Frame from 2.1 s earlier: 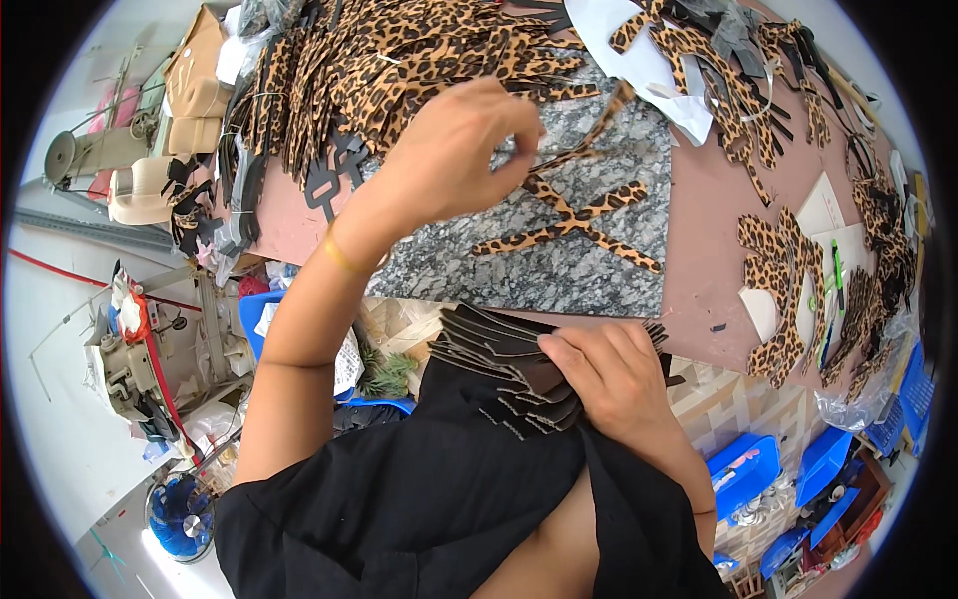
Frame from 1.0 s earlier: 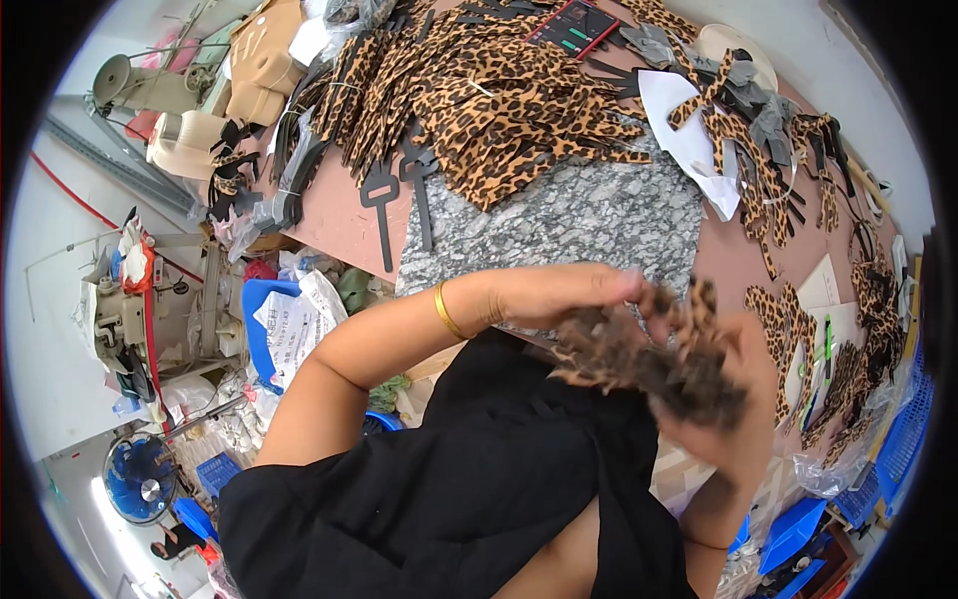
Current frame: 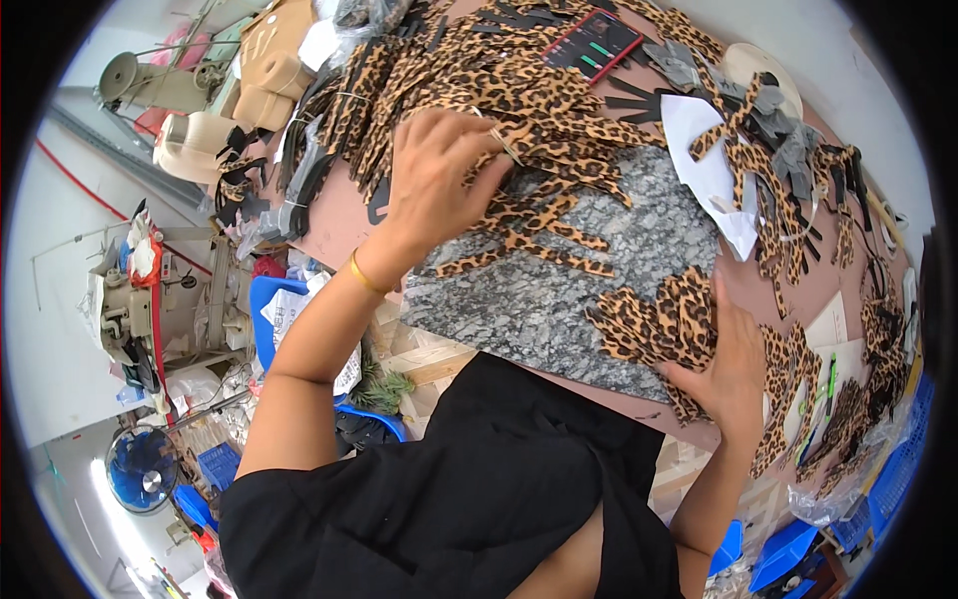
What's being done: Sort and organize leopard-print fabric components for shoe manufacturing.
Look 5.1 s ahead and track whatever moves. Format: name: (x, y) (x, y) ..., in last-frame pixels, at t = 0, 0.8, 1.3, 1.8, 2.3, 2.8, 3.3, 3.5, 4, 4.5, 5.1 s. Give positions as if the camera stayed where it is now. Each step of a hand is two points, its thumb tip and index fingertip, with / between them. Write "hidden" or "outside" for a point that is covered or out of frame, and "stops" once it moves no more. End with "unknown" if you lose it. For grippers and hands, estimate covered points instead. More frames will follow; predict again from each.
stack of leopard-print straps: (666, 329) (659, 330) (654, 326) (653, 327) (656, 328) (655, 332) (654, 341) (654, 343) (659, 353) (698, 391) (722, 403)
tied bundle of leopard-print straps: (509, 127) (513, 165) (505, 150) (501, 140) (519, 143) (533, 170) (525, 141) stops
leopard-print cross strap: hidden hidden hidden hidden hidden (536, 98) (536, 49) outside (654, 157) (690, 333) hidden
left hand: (499, 161)/(495, 142) (515, 219)/(526, 159) (520, 229)/(528, 195) (516, 180)/(520, 154) (522, 158)/(527, 132) (535, 113)/(529, 97) (519, 12)/(514, 13) outside (658, 139)/(662, 118) (684, 366)/(725, 332) (667, 342)/(700, 300)
right hand: (670, 368)/(722, 276) (649, 369)/(707, 289) (643, 373)/(709, 291) (641, 374)/(709, 291) (641, 373)/(705, 291) (641, 368)/(705, 291) (643, 364)/(705, 287) (643, 360)/(705, 284) (641, 353)/(709, 275) (668, 343)/(710, 291) (667, 373)/(731, 278)

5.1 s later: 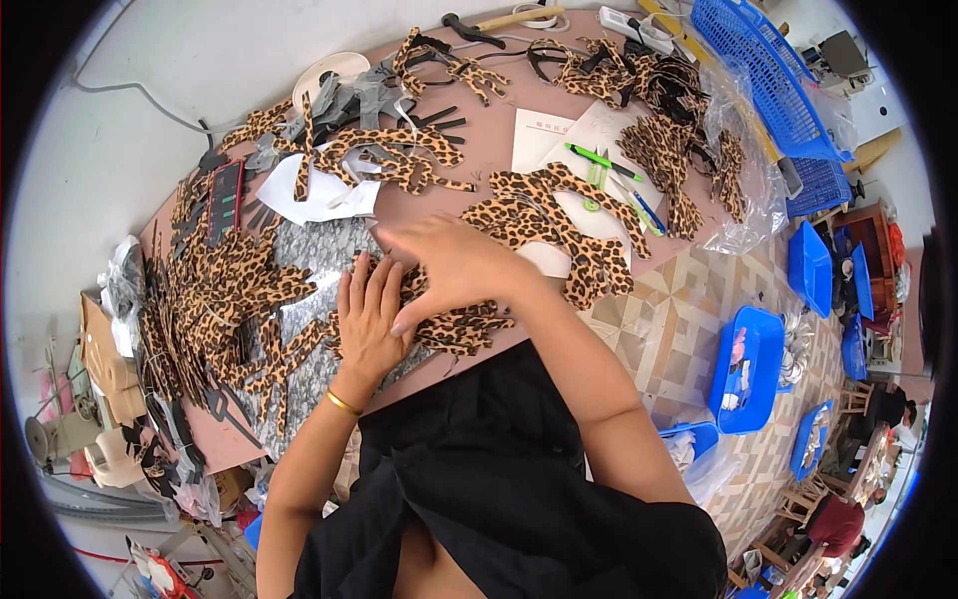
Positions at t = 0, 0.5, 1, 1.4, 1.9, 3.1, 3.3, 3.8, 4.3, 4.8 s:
stack of leopard-print straps: (427, 307) (422, 314) (411, 308) (400, 300) (406, 281) (624, 159) stops
leopard-print cross strap: hidden hidden hidden (221, 312) (275, 348) (355, 340) (324, 296) (352, 270) (372, 265) (372, 265)
left hand: (415, 309)/(395, 263) (411, 311)/(393, 286) (399, 335)/(393, 317) (248, 323)/(245, 322) (263, 332)/(260, 335) (341, 352)/(336, 344) (318, 310)/(313, 302) (240, 297)/(216, 266) (258, 332)/(223, 301) (260, 339)/(221, 317)
right hand: (410, 331)/(387, 228) (412, 336)/(394, 258) (441, 326)/(404, 247) (436, 321)/(431, 264) (432, 315)/(419, 264) (631, 158)/(642, 122) (545, 173)/(547, 144) (342, 284)/(334, 268) (263, 307)/(263, 243) (240, 308)/(244, 261)

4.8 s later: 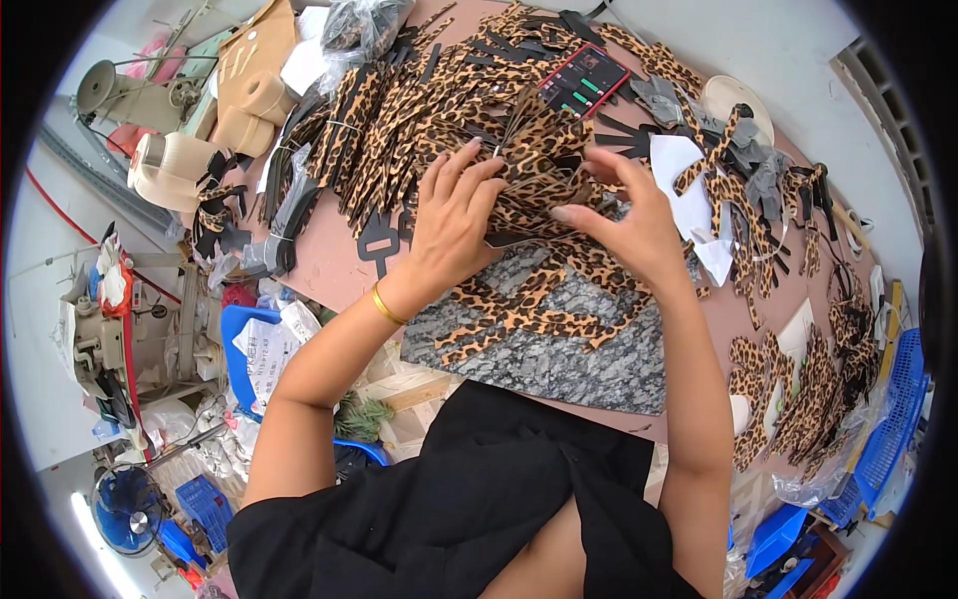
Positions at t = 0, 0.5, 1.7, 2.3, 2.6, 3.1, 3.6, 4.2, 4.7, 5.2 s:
stack of leopard-print straps: (808, 392) (808, 392) (808, 392) (801, 381) (804, 368) (803, 386) stops
tied bundle of leopard-print straps: (516, 165) (498, 168) (569, 211) (565, 229) (556, 229) (532, 186) stops
small bunch of leopard-print straps: hidden hidden hidden hidden hidden hidden (553, 342) (546, 380) (570, 369) (609, 351)
left hand: (506, 235)/(503, 182) (481, 224)/(477, 160) (569, 295)/(588, 202) (571, 300)/(585, 207) (570, 301)/(576, 207) (575, 316)/(613, 297) (539, 327)/(562, 326) (532, 386)/(522, 366) (555, 380)/(542, 360) (596, 345)/(604, 330)
right hand: (556, 212)/(587, 170) (487, 182)/(513, 174) (706, 248)/(738, 223) (784, 381)/(820, 380) (791, 374)/(822, 372) (783, 344)/(798, 329) (694, 351)/(700, 338) (650, 285)/(655, 268) (635, 251)/(641, 260) (637, 338)/(639, 329)

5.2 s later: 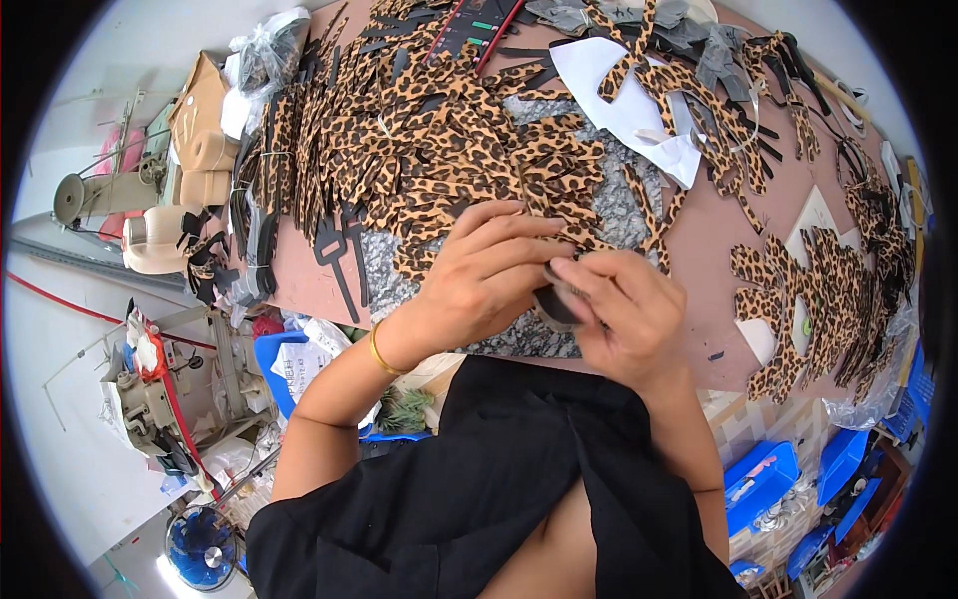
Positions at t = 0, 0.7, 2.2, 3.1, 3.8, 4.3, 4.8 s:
small bunch of leopard-print straps: (551, 297) (538, 296) (475, 323) (477, 313) (485, 424) (479, 349) (486, 347)
left hand: (540, 292)/(539, 274) (505, 285)/(522, 274) (449, 334)/(458, 298) (460, 316)/(471, 286) (459, 397)/(479, 393) (457, 360)/(462, 304) (470, 355)/(472, 304)
right hand: (580, 275)/(576, 264) (577, 280)/(563, 255) (573, 160)/(578, 153) (584, 183)/(593, 180) (551, 413)/(535, 400) (634, 249)/(640, 235) (594, 299)/(586, 281)

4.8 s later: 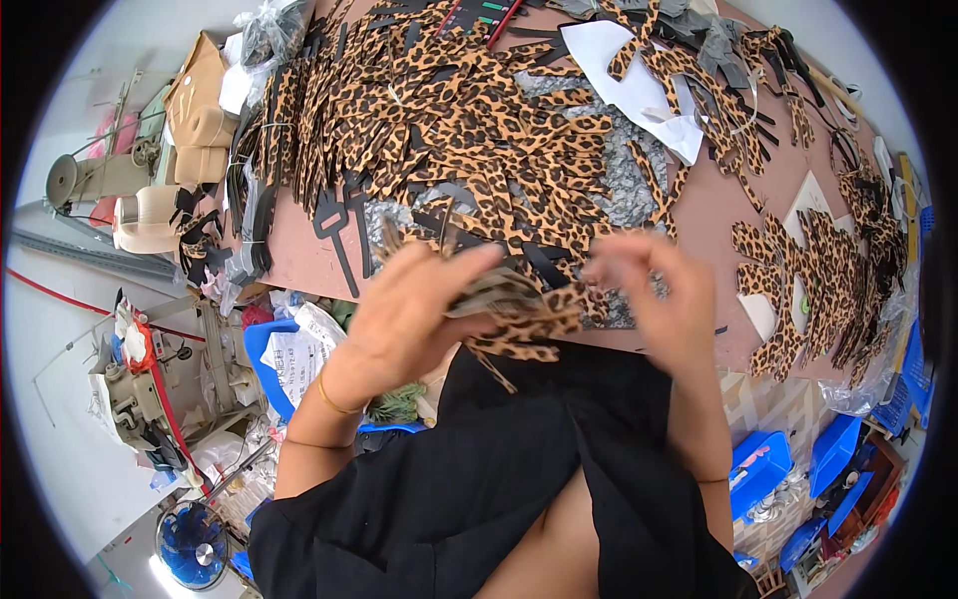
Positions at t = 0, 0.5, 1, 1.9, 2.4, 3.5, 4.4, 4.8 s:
small bunch of leopard-print straps: (501, 307) (348, 270) (461, 318) (422, 274) (457, 342) (336, 262) (395, 221) (343, 250)
left hand: (482, 320)/(489, 258) (356, 263)/(327, 231) (479, 323)/(434, 285) (460, 301)/(398, 256) (477, 304)/(438, 311) (348, 248)/(326, 252) (403, 180)/(365, 196) (343, 228)/(312, 211)
right hand: (606, 261)/(597, 243) (612, 119)/(617, 111) (502, 284)/(506, 270) (637, 106)/(642, 104) (511, 319)/(514, 315) (578, 128)/(575, 110) (469, 160)/(459, 150) (458, 238)/(443, 215)

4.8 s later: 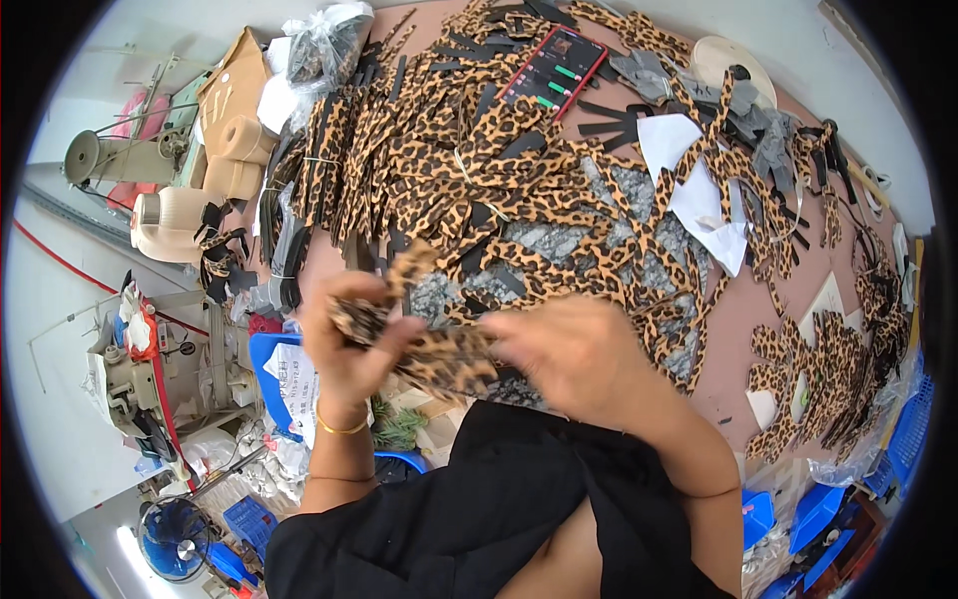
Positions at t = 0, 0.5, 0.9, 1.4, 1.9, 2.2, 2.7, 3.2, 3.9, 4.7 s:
small bunch of leopard-print straps: (401, 337) (377, 324) (415, 320) (470, 248) (471, 223) (468, 217) (406, 242) (390, 323) (405, 362) (477, 414)
leopard-print cross strap: hidden hidden hidden hidden (544, 209) (585, 204) (675, 237) (604, 205) (678, 243) (584, 372)
left hand: (399, 307)/(369, 288) (380, 291)/(376, 281) (411, 303)/(409, 282) (453, 252)/(483, 196) (460, 221)/(473, 169) (454, 218)/(472, 168) (404, 218)/(396, 191) (395, 296)/(382, 284) (405, 336)/(396, 323) (484, 388)/(498, 364)
right hand: (518, 343)/(507, 319) (640, 298)/(640, 291) (587, 216)/(591, 202) (557, 247)/(549, 243) (555, 214)/(575, 210) (646, 233)/(652, 216) (747, 261)/(748, 238) (668, 192)/(660, 153) (740, 266)/(737, 247) (634, 362)/(624, 351)

